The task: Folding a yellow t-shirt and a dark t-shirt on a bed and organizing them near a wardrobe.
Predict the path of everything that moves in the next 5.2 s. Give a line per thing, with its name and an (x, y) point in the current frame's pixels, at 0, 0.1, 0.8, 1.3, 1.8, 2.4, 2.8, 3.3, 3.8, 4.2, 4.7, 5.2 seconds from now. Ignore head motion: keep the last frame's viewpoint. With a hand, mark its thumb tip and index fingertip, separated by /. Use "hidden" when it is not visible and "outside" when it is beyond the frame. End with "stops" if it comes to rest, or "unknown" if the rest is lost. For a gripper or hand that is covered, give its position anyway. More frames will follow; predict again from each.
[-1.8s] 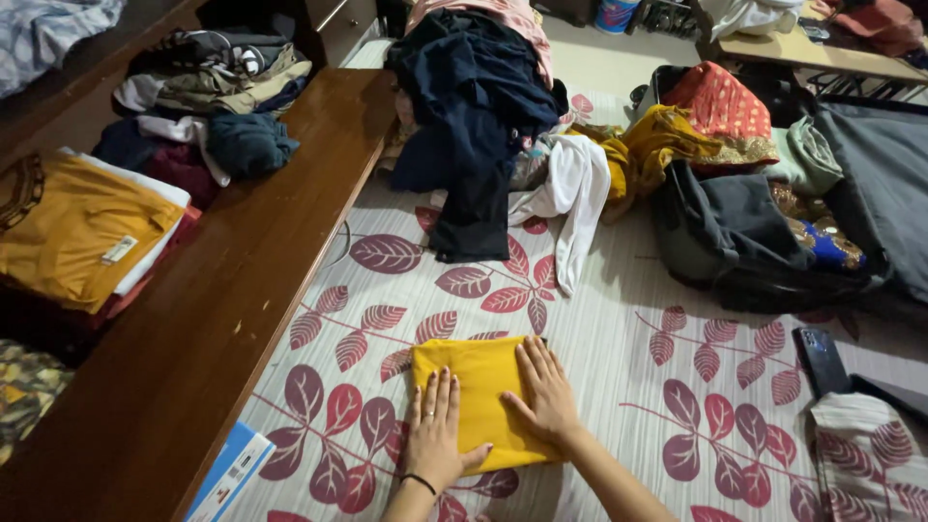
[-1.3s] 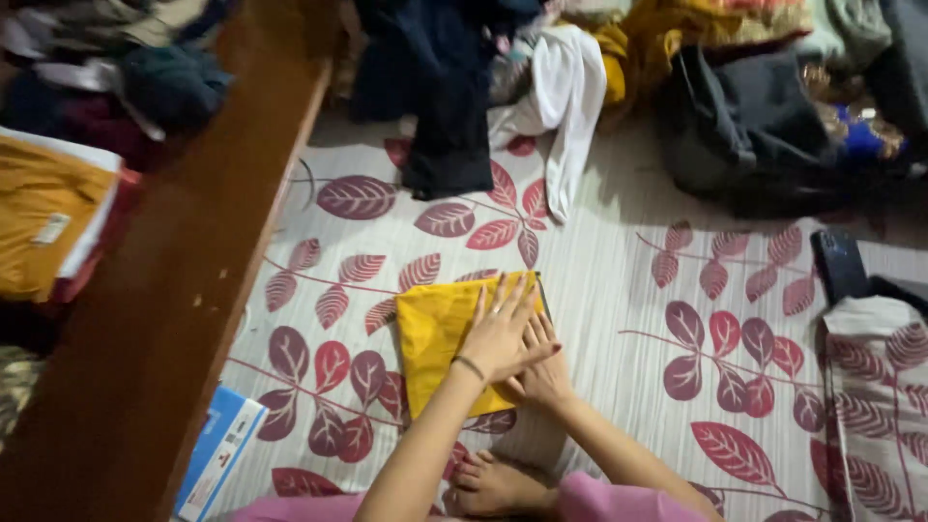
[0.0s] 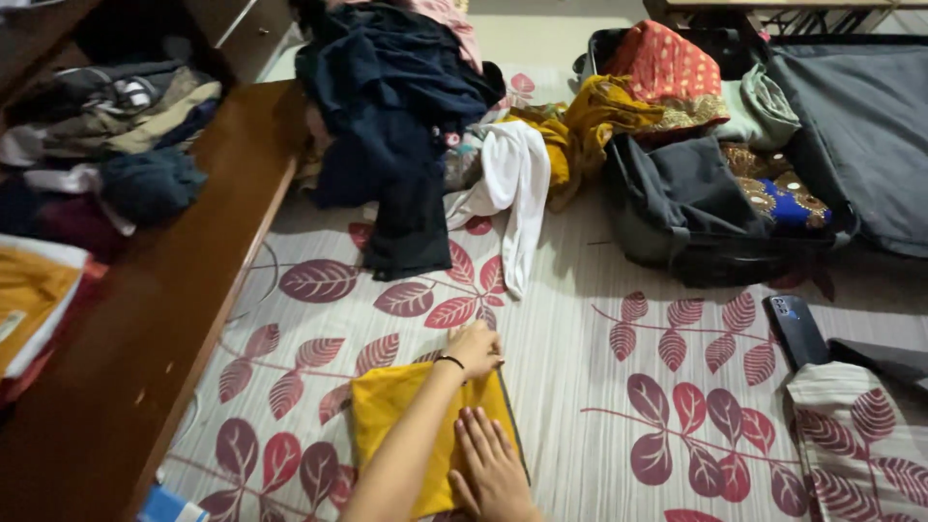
yellow Calvin Klein t-shirt: (439, 439) (438, 437) (428, 435) (422, 437) (431, 423) (430, 393) (372, 342) (402, 385) (385, 414) (401, 414) stops
left hand: (502, 358)/(496, 352) (499, 362)/(491, 352) (518, 369)/(519, 348) (522, 380)/(523, 334) (424, 489)/(403, 423) (356, 406)/(408, 430) (261, 386)/(338, 383) (344, 386)/(336, 374) (318, 400)/(301, 387) (314, 391)/(304, 390) (329, 382)/(322, 377) (328, 382)/(322, 376)
right hand: (455, 469)/(465, 417) (454, 471)/(465, 418) (473, 439)/(474, 417) (463, 458)/(478, 403) (485, 407)/(514, 373) (456, 359)/(454, 332) (400, 390)/(393, 380) (445, 458)/(414, 437) (438, 411)/(432, 391) (408, 334)/(415, 326) (419, 323)/(428, 317) (406, 326)/(407, 315)

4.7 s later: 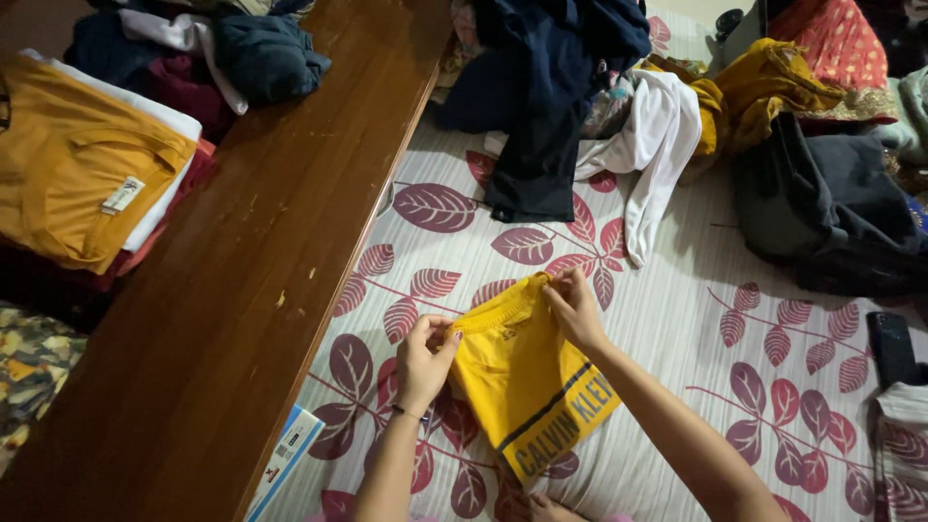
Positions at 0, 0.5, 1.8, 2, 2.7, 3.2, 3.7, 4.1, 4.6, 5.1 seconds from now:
left hand: (459, 333)/(449, 326) (452, 332)/(445, 325) (507, 372)/(484, 312) (505, 368)/(487, 315) (476, 335)/(464, 302) (471, 377)/(457, 366) (467, 330)/(452, 301) (467, 331)/(467, 311) (465, 321)/(465, 306) (465, 319)/(461, 308)
right hand: (547, 289)/(556, 283) (544, 291)/(547, 279) (523, 378)/(549, 318) (507, 409)/(536, 343) (573, 388)/(603, 356) (594, 350)/(600, 332) (569, 308)/(560, 287) (527, 320)/(528, 309) (525, 325)/(520, 314) (515, 309)/(513, 307)

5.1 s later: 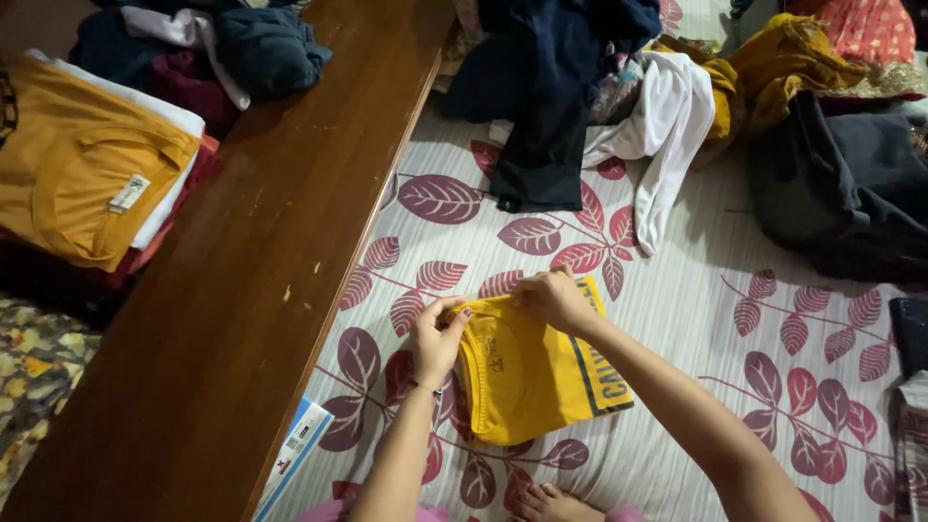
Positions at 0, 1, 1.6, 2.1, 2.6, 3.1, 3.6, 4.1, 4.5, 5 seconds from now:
yellow Calvin Klein t-shirt: (539, 365) (532, 365) (527, 360) (536, 354) (530, 350) (529, 347) (527, 350) (527, 345) stops
left hand: (468, 313)/(464, 301) (461, 314)/(454, 301) (514, 344)/(506, 310) (521, 364)/(495, 303) (478, 424)/(477, 408) (486, 405)/(491, 405) (477, 421)/(478, 411) (478, 431)/(470, 416) (471, 429)/(472, 418) (547, 393)/(515, 329)
right hand: (519, 302)/(517, 300) (553, 300)/(541, 290) (535, 343)/(536, 303) (586, 329)/(607, 288) (599, 407)/(593, 391) (606, 399)/(600, 389) (603, 401)/(599, 392) (612, 392)/(610, 380) (615, 400)/(617, 390) (552, 363)/(559, 327)

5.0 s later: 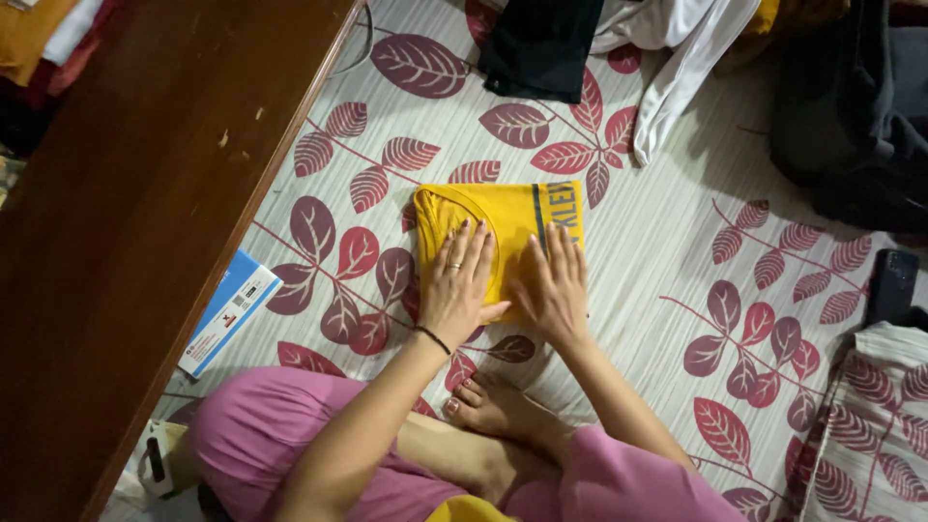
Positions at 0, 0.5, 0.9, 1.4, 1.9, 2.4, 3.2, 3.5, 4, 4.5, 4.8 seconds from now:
yellow Calvin Klein t-shirt: (502, 251) (499, 251) (503, 260) (497, 253) (493, 270) (495, 245) (494, 234) (495, 236) (489, 235) (496, 241) (485, 240)
left hand: (509, 304)/(488, 233) (505, 304)/(477, 224) (503, 315)/(478, 229) (505, 320)/(479, 232) (477, 341)/(461, 250) (486, 309)/(472, 288) (482, 307)/(478, 291) (484, 314)/(479, 298) (479, 311)/(478, 304) (481, 312)/(482, 304) (474, 294)/(476, 301)
right hand: (520, 275)/(535, 239) (527, 285)/(572, 237) (581, 278)/(625, 232) (512, 242)/(540, 185) (518, 262)/(541, 215) (493, 286)/(494, 246) (505, 293)/(499, 289) (498, 288)/(493, 278) (507, 241)/(493, 238) (474, 220)/(424, 193) (489, 248)/(477, 204)

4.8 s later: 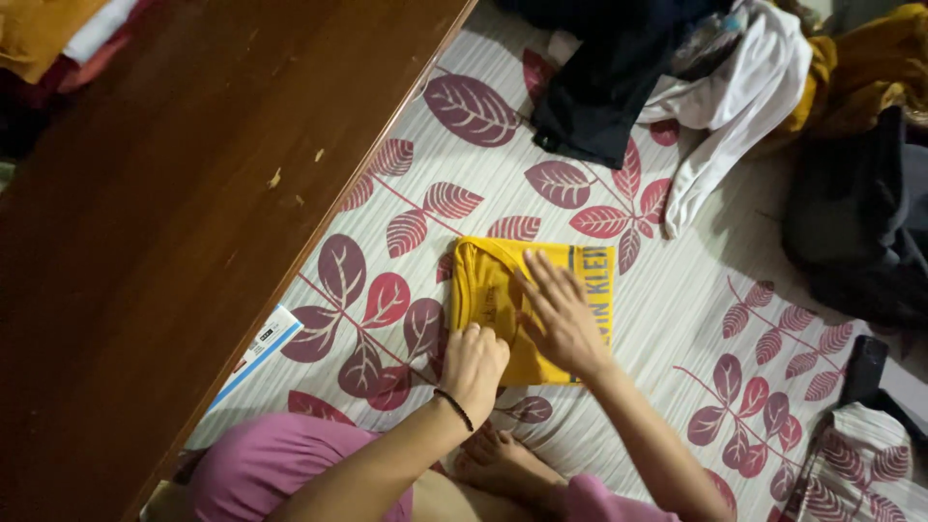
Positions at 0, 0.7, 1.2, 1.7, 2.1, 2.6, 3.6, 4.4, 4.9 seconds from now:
yellow Calvin Klein t-shirt: (531, 312) (536, 343) (552, 420) (133, 233) outside outside outside stops
navy blue t-shirt: (624, 22) (624, 22) (624, 22) (624, 22) (624, 22) (624, 22) outside (647, 65) (548, 255)
left hand: (492, 351)/(492, 358) (474, 332)/(433, 289) (484, 340)/(469, 317) (125, 208)/(102, 148) outside outside (355, 176)/(278, 81) (354, 184)/(298, 104) (458, 385)/(465, 341)
right hand: (519, 310)/(516, 267) (592, 313)/(609, 299) (621, 341)/(610, 316) (359, 45)/(373, 45) outside outside outside (536, 195)/(524, 185) (477, 393)/(463, 380)

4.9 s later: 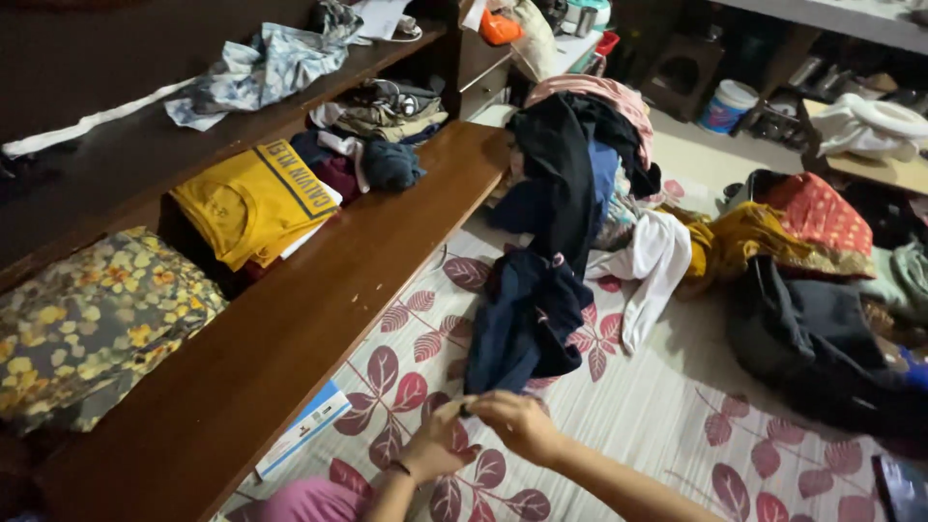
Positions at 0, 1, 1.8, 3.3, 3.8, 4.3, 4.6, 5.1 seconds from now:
navy blue t-shirt: (525, 322) (544, 340) (548, 349) (591, 283) (564, 314) (562, 342) (579, 334) (603, 289)
left hand: (478, 433)/(481, 395) (372, 340)/(376, 331) (468, 142)/(442, 95) (434, 209)/(452, 189) (454, 361)/(434, 305) (434, 406)/(402, 375) (401, 389)/(393, 369) (419, 200)/(417, 187)
right hand: (486, 414)/(474, 399) (667, 340)/(663, 321) (698, 236)/(713, 220) (831, 281)/(842, 279) (758, 441)/(754, 437) (702, 468)/(720, 457) (830, 465)/(841, 463) (840, 293)/(836, 294)

